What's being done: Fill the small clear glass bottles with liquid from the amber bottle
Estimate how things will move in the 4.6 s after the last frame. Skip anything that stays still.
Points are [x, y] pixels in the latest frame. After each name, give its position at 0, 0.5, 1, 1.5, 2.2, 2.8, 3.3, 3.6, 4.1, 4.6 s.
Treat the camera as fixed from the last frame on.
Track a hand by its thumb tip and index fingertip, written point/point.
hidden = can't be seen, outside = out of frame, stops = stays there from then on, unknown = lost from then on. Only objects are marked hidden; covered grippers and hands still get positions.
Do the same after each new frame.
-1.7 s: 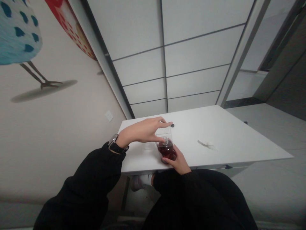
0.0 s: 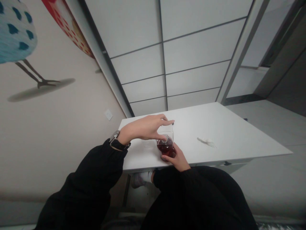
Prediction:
amber bottle: [166, 148] [166, 148] [166, 147] [166, 148] [177, 142] [176, 139] [178, 143] [180, 144] [176, 146] [178, 146]
small clear square glass bottle: [165, 132] [165, 132] [155, 131] [152, 126] [160, 136] stops
small clear square glass bottle: [148, 145] [148, 145] [148, 145] [148, 145] hidden hidden [145, 149] [159, 154] [164, 156] [164, 156]
left hand: [166, 140]/[175, 122] [166, 140]/[175, 121] [155, 138]/[156, 120] [151, 134]/[149, 119] [159, 146]/[159, 131] [157, 146]/[154, 124] [146, 153]/[143, 140] [158, 164]/[156, 148] [165, 167]/[159, 149] [166, 166]/[160, 148]
right hand: [161, 156]/[166, 138] [161, 155]/[166, 139] [161, 156]/[165, 138] [161, 155]/[166, 139] [173, 145]/[180, 136] [173, 143]/[180, 134] [172, 146]/[182, 136] [176, 150]/[183, 138] [179, 151]/[176, 137] [184, 151]/[174, 140]

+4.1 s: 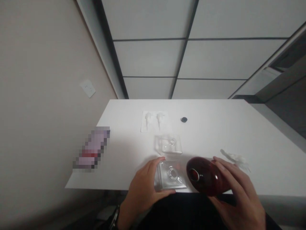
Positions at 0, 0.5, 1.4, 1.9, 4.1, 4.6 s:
amber bottle: [208, 177] [210, 175] [210, 173] [211, 173] hidden [218, 174]
right hand: [207, 180]/[217, 163] [213, 180]/[210, 168] [206, 176]/[207, 168] [204, 179]/[207, 168] unknown

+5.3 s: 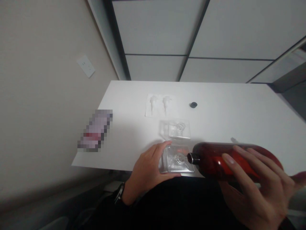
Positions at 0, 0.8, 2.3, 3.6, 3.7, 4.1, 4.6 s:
amber bottle: [234, 162] [235, 162] [238, 162] [241, 161] [241, 161] [240, 161] [234, 159]
small clear square glass bottle: [177, 159] [177, 159] hidden [178, 159] [178, 159] [178, 159] [169, 155]
right hand: [221, 166]/[228, 159] [220, 165]/[229, 158] [220, 169]/[225, 159] [225, 168]/[228, 159] [227, 169]/[228, 160] [229, 167]/[227, 159] [213, 165]/[254, 145]

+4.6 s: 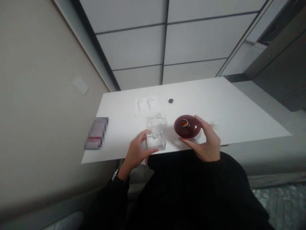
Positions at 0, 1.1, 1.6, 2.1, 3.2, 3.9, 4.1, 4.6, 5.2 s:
amber bottle: [187, 127] [189, 127] [189, 127] [189, 128] [180, 120] [181, 117] [181, 117] [182, 117] [183, 116]
small clear square glass bottle: [157, 121] [155, 123] [155, 132] [160, 129] stops
small clear square glass bottle: [155, 140] [138, 139] [138, 139] [139, 131] [149, 135] stops
left hand: [157, 149]/[150, 132] [155, 124]/[154, 110] [150, 136]/[150, 116] [146, 141]/[143, 116] [157, 144]/[150, 120] [156, 144]/[149, 121] [156, 144]/[149, 120] [157, 144]/[147, 111] [157, 144]/[144, 110]
right hand: [179, 136]/[193, 115] [181, 135]/[193, 117] [180, 135]/[193, 117] [181, 135]/[194, 117] [185, 124]/[177, 112] [185, 123]/[174, 112] [187, 122]/[173, 112] [189, 122]/[173, 112] [190, 122]/[174, 113]

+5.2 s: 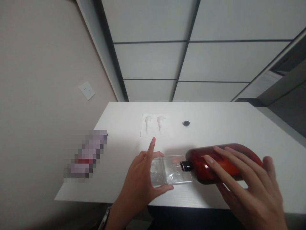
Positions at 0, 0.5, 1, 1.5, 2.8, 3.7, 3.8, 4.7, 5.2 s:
amber bottle: [221, 164] [223, 164] [225, 163] [227, 163] [231, 163] [232, 162] stops
left hand: [168, 188]/[158, 139] [166, 186]/[161, 149] [165, 187]/[163, 148] [164, 184]/[173, 162] [166, 186]/[163, 154] stops

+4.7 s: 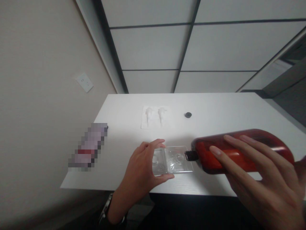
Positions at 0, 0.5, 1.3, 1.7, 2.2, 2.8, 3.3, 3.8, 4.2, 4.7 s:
amber bottle: [240, 152] [239, 152] [221, 157] [218, 160] [215, 161] [220, 156] [220, 155] [220, 153] [219, 151] [222, 149]
small clear square glass bottle: [159, 162] [159, 162] [152, 162] stops
left hand: [168, 174]/[165, 146] [168, 174]/[165, 146] [151, 176]/[140, 140] [152, 176]/[144, 140] [151, 175]/[143, 141] [151, 174]/[145, 141] [151, 173]/[148, 146] stops
right hand: [233, 163]/[216, 152] [232, 162]/[217, 151] [208, 164]/[229, 142] [205, 171]/[225, 146] [205, 168]/[224, 147] [216, 158]/[214, 144] [215, 157]/[211, 146] [222, 157]/[209, 144] [226, 159]/[205, 145] [226, 158]/[206, 146]

